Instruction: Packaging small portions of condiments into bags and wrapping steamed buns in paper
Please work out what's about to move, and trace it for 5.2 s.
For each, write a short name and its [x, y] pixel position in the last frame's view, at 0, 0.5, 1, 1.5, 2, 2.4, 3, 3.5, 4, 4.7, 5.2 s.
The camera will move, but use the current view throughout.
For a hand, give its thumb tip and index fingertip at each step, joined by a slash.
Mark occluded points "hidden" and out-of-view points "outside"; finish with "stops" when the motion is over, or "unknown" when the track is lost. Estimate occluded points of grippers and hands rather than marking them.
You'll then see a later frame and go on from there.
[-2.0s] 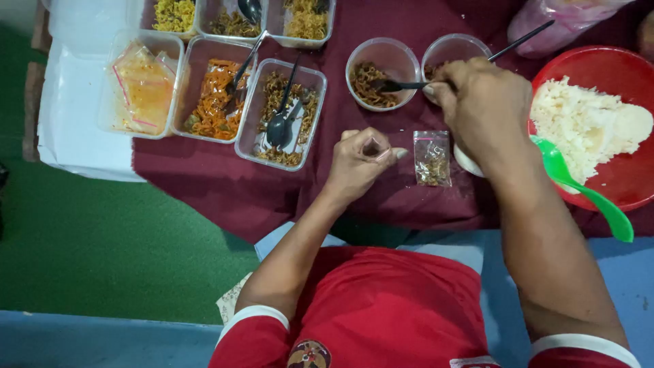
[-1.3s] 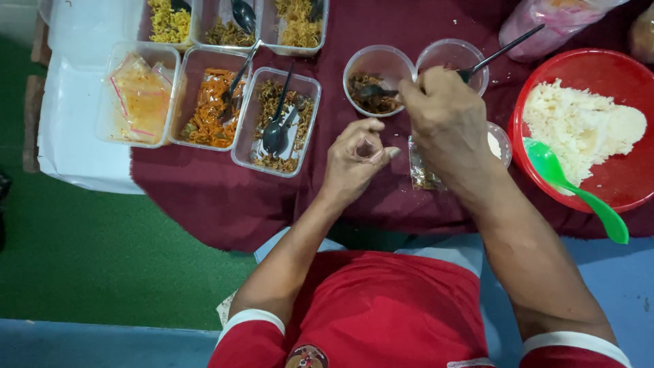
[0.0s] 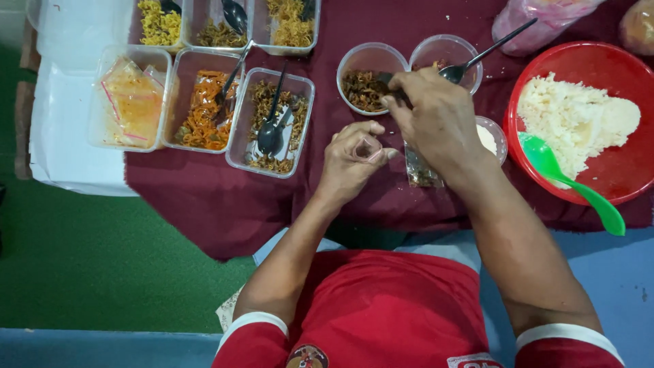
black plastic fork: [393, 82] [401, 69] [401, 66] [396, 65] [396, 67] [397, 69] [399, 72] [409, 63] [421, 60] [420, 98] [413, 114]
left hand: [394, 151]/[380, 152] [390, 150]/[375, 154] [389, 148]/[373, 153] [389, 150]/[372, 155] [388, 149]/[372, 155] [389, 149]/[372, 157] [389, 151]/[372, 157] [391, 152]/[373, 158] [390, 149]/[371, 154] [381, 149]/[362, 159] [393, 154]/[370, 156]
right hand: [386, 99]/[392, 86] [399, 60]/[402, 60] [412, 48]/[414, 61] [411, 42]/[411, 57] [408, 44]/[416, 63] [410, 41]/[416, 59] [409, 42]/[414, 61] [422, 36]/[427, 54] [439, 30]/[448, 46] [443, 64]/[452, 87] [430, 91]/[428, 101]

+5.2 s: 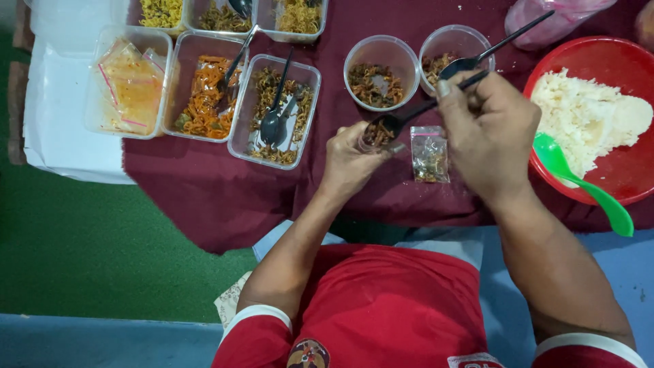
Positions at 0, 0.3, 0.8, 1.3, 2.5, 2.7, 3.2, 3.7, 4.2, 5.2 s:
black plastic fork: [425, 106] [404, 127] [408, 130] [403, 146] [405, 52] [399, 70] [399, 77] [418, 56] [413, 65] [415, 71]
left hand: [400, 148]/[376, 149] [402, 149]/[373, 151] [400, 150]/[382, 145] [400, 153]/[381, 146] [394, 144]/[376, 148] [394, 143]/[376, 144] [391, 141]/[379, 138] [390, 139]/[378, 134] [391, 139]/[378, 134] [393, 141]/[380, 139]
right hand: [444, 83]/[441, 94] [413, 114]/[419, 113] [415, 128]/[423, 119] [412, 147]/[418, 139] [409, 43]/[407, 50] [403, 60]/[407, 65] [403, 70]/[407, 72] [432, 40]/[430, 45] [428, 43]/[424, 52] [436, 45]/[431, 67]

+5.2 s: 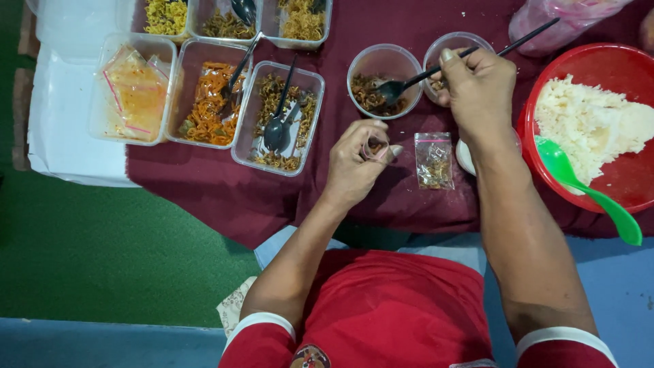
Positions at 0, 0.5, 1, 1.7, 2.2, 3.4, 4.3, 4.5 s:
black plastic fork: [421, 77] [435, 69] [448, 79] [436, 122] [407, 151] [418, 77] [417, 80] [413, 87]
right hand: [442, 51]/[437, 73] [464, 43]/[459, 63] [482, 53]/[479, 74] [462, 105]/[458, 112] [419, 158]/[429, 145] [424, 70]/[430, 69] [429, 69]/[433, 69] [421, 73]/[427, 73]

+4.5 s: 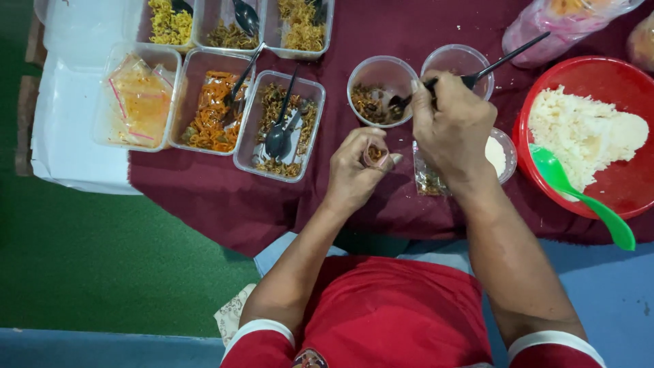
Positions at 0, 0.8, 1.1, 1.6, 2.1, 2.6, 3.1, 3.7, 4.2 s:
black plastic fork: [411, 97] [414, 96] [417, 96] [417, 96] [424, 94] [435, 90] [440, 113] [417, 149] [406, 166]
right hand: [419, 84]/[424, 84] [428, 81]/[424, 87] [432, 78]/[431, 85] [433, 79]/[429, 84] [445, 73]/[441, 88] [462, 70]/[461, 84] [472, 95]/[471, 112] [438, 146]/[436, 142] [418, 177]/[425, 167]

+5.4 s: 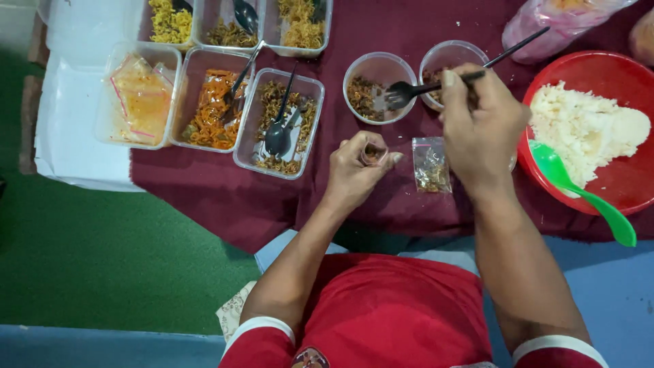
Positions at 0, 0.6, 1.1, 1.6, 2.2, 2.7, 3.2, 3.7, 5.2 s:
black plastic fork: [432, 86] [421, 80] [421, 74] stops
small clear zip bag: [373, 153] [374, 153] [373, 156] [374, 156] [386, 161] [404, 167] [407, 165] [403, 162] [398, 165]
left hand: [398, 155]/[382, 155] [398, 155]/[383, 154] [390, 156]/[383, 147] [391, 157]/[385, 149] [394, 168]/[395, 155] [424, 196]/[409, 139] [403, 162]/[409, 153] [392, 151]/[401, 148] [391, 153]/[396, 156]
right hand: [451, 74]/[444, 81] [465, 69]/[500, 24] [384, 127]/[387, 120] [385, 170]/[395, 153] [394, 180]/[392, 164] [420, 164]/[412, 156] [417, 161]/[411, 157] [406, 165]/[419, 133] [392, 177]/[391, 167]

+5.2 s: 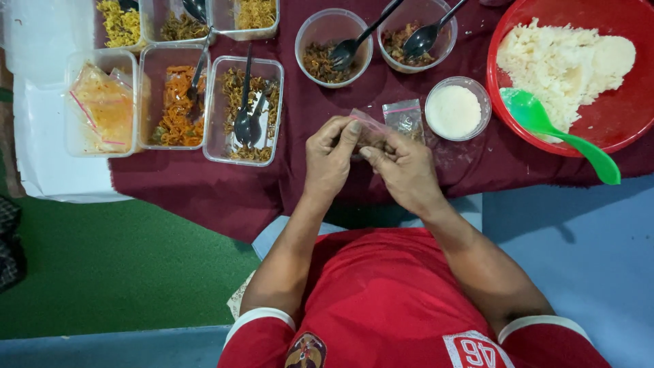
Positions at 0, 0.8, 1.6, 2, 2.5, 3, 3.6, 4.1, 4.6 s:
red bowl of rice: [577, 70] [577, 70] [577, 70] [577, 70] [577, 70] [577, 70] [577, 70] [588, 67] [592, 64]
left hand: [357, 121]/[363, 124] [357, 122]/[355, 112] [372, 131]/[369, 121] [380, 138]/[375, 125] [386, 142]/[378, 127] [384, 142]/[378, 129] [383, 138]/[378, 128] [376, 136]/[376, 128] [378, 132]/[377, 126]
right hand: [365, 147]/[363, 137] [381, 137]/[379, 130] [383, 167]/[387, 152] [381, 159]/[386, 146] [387, 165]/[400, 141] [443, 138]/[447, 126] [470, 126]/[486, 113] [551, 132]/[543, 133] [442, 190]/[446, 191]

